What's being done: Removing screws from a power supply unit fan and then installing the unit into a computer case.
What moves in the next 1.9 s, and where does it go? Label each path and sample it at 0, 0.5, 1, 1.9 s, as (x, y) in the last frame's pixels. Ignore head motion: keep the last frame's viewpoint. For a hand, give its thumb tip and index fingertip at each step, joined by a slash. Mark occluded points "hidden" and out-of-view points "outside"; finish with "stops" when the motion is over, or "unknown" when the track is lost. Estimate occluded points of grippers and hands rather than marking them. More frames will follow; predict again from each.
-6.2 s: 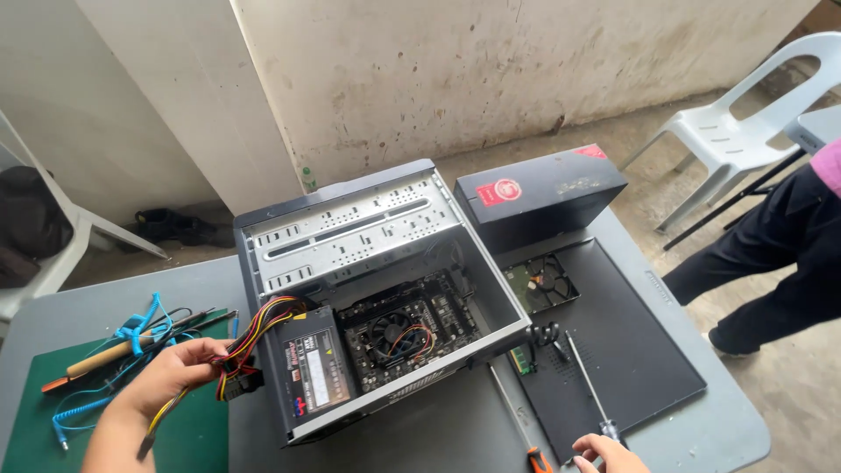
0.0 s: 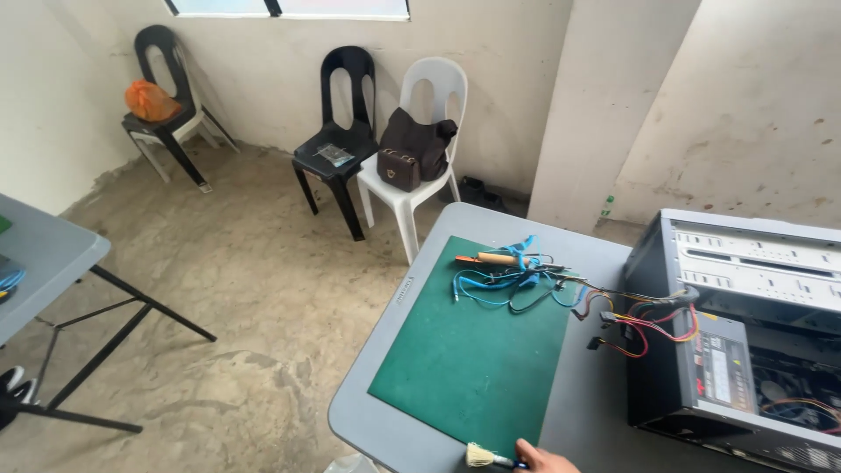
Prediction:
paintbrush with blue and yellow handle: (506, 461) outside outside outside
green RAM stick: hidden (701, 455) outside outside
right hand: (510, 469)/(520, 463) outside outside outside

